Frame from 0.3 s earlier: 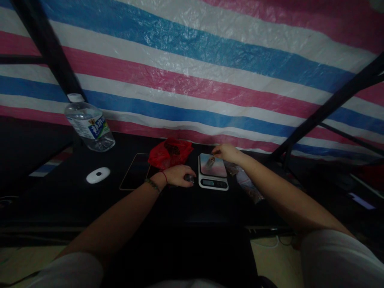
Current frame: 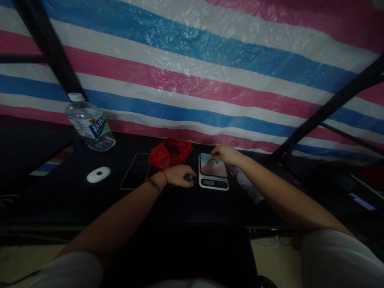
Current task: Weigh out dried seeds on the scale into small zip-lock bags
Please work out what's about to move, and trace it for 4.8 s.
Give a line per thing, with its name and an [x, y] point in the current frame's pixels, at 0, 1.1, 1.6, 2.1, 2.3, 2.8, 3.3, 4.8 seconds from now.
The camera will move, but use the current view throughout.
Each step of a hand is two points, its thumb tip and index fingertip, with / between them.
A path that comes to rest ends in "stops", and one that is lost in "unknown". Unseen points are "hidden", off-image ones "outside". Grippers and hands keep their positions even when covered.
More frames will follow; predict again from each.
small zip-lock bag of seeds: [188, 179] [182, 185] [182, 185] [182, 185] [182, 185] [182, 185] [182, 185] [189, 164]
left hand: [192, 186]/[197, 179] [195, 173]/[196, 171] [188, 164]/[189, 166] [212, 152]/[215, 152] [214, 153]/[216, 155] [209, 155]/[215, 151] [203, 170]/[204, 163] [194, 170]/[196, 157]
right hand: [215, 158]/[210, 157] [214, 157]/[212, 157] [218, 155]/[214, 154] [220, 163]/[217, 163] [222, 160]/[219, 159] [216, 156]/[214, 156] [229, 146]/[226, 145] [212, 162]/[213, 155]

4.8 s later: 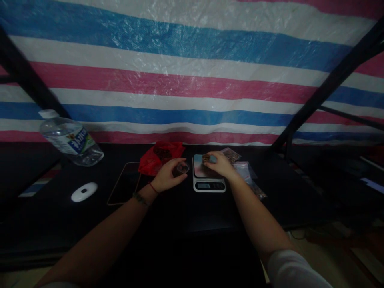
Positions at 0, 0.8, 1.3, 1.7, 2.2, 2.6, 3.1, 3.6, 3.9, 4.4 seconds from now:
small zip-lock bag of seeds: [181, 169] [186, 171] [185, 170] [181, 168] [179, 177] [183, 186] [188, 169] [192, 170] [190, 170] [189, 171]
small portion of dried seeds: [206, 158] [192, 167] hidden hidden hidden hidden hidden hidden hidden hidden
left hand: [185, 175]/[186, 161] [190, 179]/[190, 162] [190, 178]/[190, 162] [186, 172]/[185, 155] [175, 157]/[181, 152] [184, 165]/[192, 161] [192, 176]/[192, 171] [187, 166]/[187, 165] [184, 164]/[184, 163] [184, 164]/[183, 165]
right hand: [206, 164]/[206, 156] [193, 172]/[189, 162] [196, 168]/[195, 153] [202, 162]/[201, 151] [203, 165]/[204, 149] [189, 179]/[189, 180] [194, 167]/[195, 154] [197, 163]/[197, 165] [196, 164]/[197, 165] [194, 166]/[194, 168]

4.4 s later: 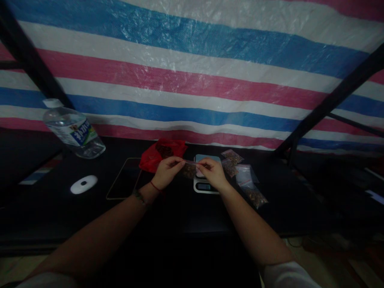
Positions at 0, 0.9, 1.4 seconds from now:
left hand: [186, 163]/[185, 164] [189, 169]/[188, 170] [190, 171]/[191, 173]
right hand: [196, 165]/[196, 168] [193, 170]/[192, 172] [192, 172]/[191, 175]

